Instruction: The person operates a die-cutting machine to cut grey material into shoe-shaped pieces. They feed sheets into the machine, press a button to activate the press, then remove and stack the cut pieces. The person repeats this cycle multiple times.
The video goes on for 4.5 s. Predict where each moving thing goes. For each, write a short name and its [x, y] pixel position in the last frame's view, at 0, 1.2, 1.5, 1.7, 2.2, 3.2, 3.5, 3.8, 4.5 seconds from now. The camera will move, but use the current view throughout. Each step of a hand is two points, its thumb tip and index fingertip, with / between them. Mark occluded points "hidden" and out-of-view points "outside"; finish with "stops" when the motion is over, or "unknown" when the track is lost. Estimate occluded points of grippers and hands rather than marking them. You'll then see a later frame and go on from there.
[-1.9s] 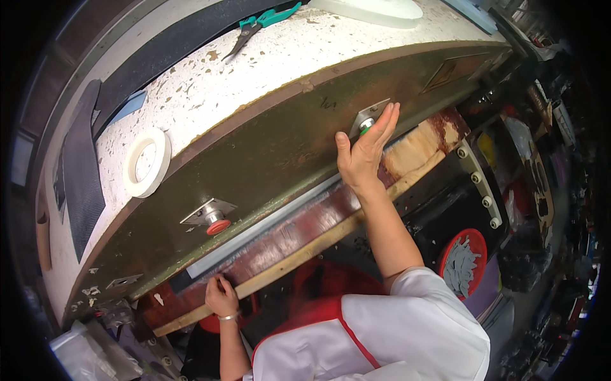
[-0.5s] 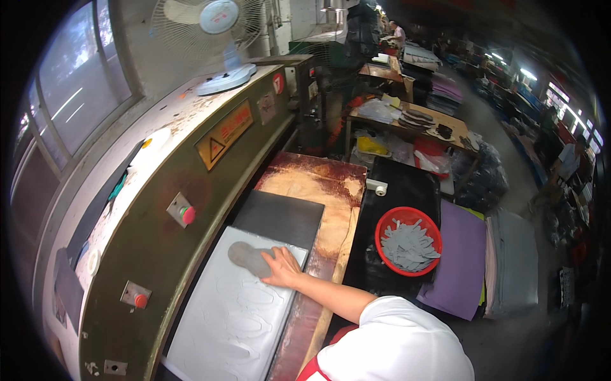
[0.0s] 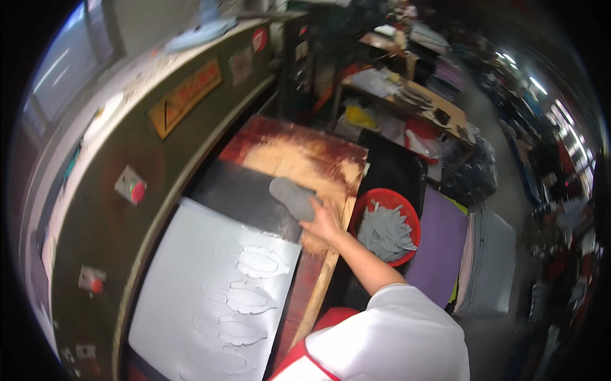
large grey material sheet: [212, 291] [213, 313] [213, 310] [218, 308] [214, 316] [211, 309] [210, 310] [204, 311] [205, 302]
stack of grey cut pieces: hidden [209, 297] [258, 314] [203, 311] [250, 343] [227, 374] outside outside outside
left hand: outside [217, 319]/[217, 290] [274, 325]/[266, 306] [196, 318]/[184, 313] [271, 349]/[260, 337] [234, 369]/[222, 361] outside outside outside
right hand: [301, 225]/[311, 197] [294, 300]/[283, 294] [290, 302]/[276, 302] [290, 294]/[276, 300] [281, 331]/[268, 326] [269, 349]/[257, 349] [274, 357]/[262, 354] outside/[263, 375] outside

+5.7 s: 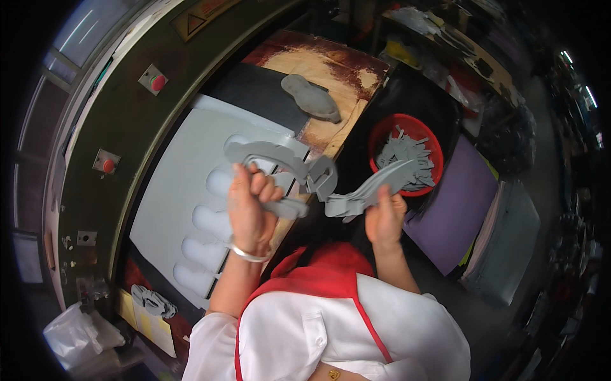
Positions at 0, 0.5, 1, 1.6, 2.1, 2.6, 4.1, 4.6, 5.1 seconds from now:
stack of grey cut pieces: [279, 170] [230, 186] [163, 256] [140, 332] [128, 344] [129, 349] [171, 296] [171, 312] [192, 337]
stack of grey cut pieces: [153, 302] [153, 302] [153, 302] [153, 302] [153, 302] [153, 302] [161, 305] [161, 326] [178, 346]
bunch of grey offcuts: [372, 190] [433, 147] hidden hidden hidden hidden hidden hidden hidden
left hand: [232, 161]/[258, 169] [191, 204]/[220, 210] [156, 265]/[151, 252] [136, 340]/[136, 334] [126, 350]/[126, 346] [123, 351]/[124, 347] [153, 299]/[155, 286] [156, 322]/[142, 302] [196, 356]/[172, 344]
right hand: [383, 185]/[376, 178] [434, 139]/[434, 147] [224, 225]/[198, 189] [170, 329]/[145, 317] [150, 334]/[142, 332] [160, 311]/[155, 301] [169, 301]/[179, 287] [181, 319]/[175, 299] [197, 330]/[170, 322]

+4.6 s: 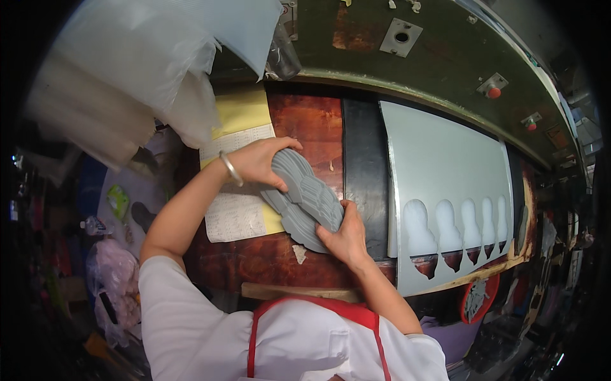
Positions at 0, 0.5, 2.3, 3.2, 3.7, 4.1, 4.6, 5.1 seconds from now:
stack of grey cut pieces: [304, 200] [294, 253] [174, 308] [170, 318] [154, 324] stops
stack of grey cut pieces: [298, 208] [289, 255] hidden hidden hidden hidden hidden hidden
left hand: [283, 190]/[300, 150] [270, 275]/[264, 234] [153, 310]/[154, 303] [151, 316]/[149, 316] [146, 308]/[140, 304] [163, 271]/[158, 266] [226, 224]/[214, 206] [217, 200]/[207, 190]
right hand: [319, 226]/[341, 203] [329, 261]/[326, 224] [182, 313]/[186, 309] [179, 318]/[187, 313] [193, 309]/[197, 301] [219, 292]/[218, 286] [308, 241]/[315, 222] [297, 177]/[304, 167]

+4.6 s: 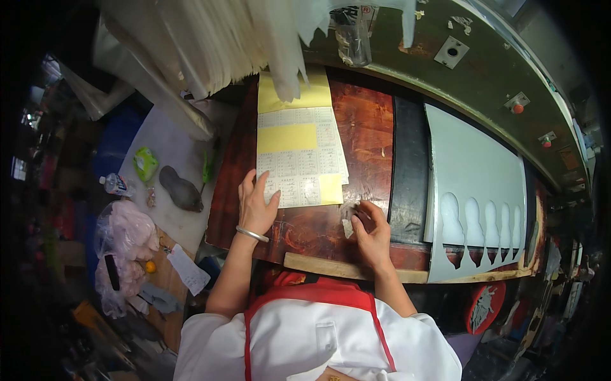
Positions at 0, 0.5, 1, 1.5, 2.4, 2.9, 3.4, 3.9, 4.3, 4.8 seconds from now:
yellow and white notebook: [299, 141] [299, 138] [299, 183] [300, 180] [294, 192] [187, 194] [186, 180] stops
small orange: [150, 267] [150, 267] [150, 267] [150, 267] [150, 267] [150, 267] [150, 267] [150, 267] [159, 267] [193, 221]
left hand: [274, 193]/[264, 173] [264, 170]/[252, 161] [265, 215]/[268, 214] [265, 211]/[261, 207] [271, 207]/[271, 187] [180, 218]/[179, 202] [176, 192]/[177, 193] [145, 241]/[144, 238] [168, 267]/[155, 267] [181, 223]/[194, 211]
right hand: [353, 218]/[361, 202] [346, 160]/[352, 152] [343, 206]/[343, 214] [338, 210]/[339, 208] [342, 219]/[337, 193] [273, 195]/[275, 169] [285, 218]/[288, 200] [279, 204]/[281, 199] [276, 203]/[278, 199] [250, 217]/[253, 208]

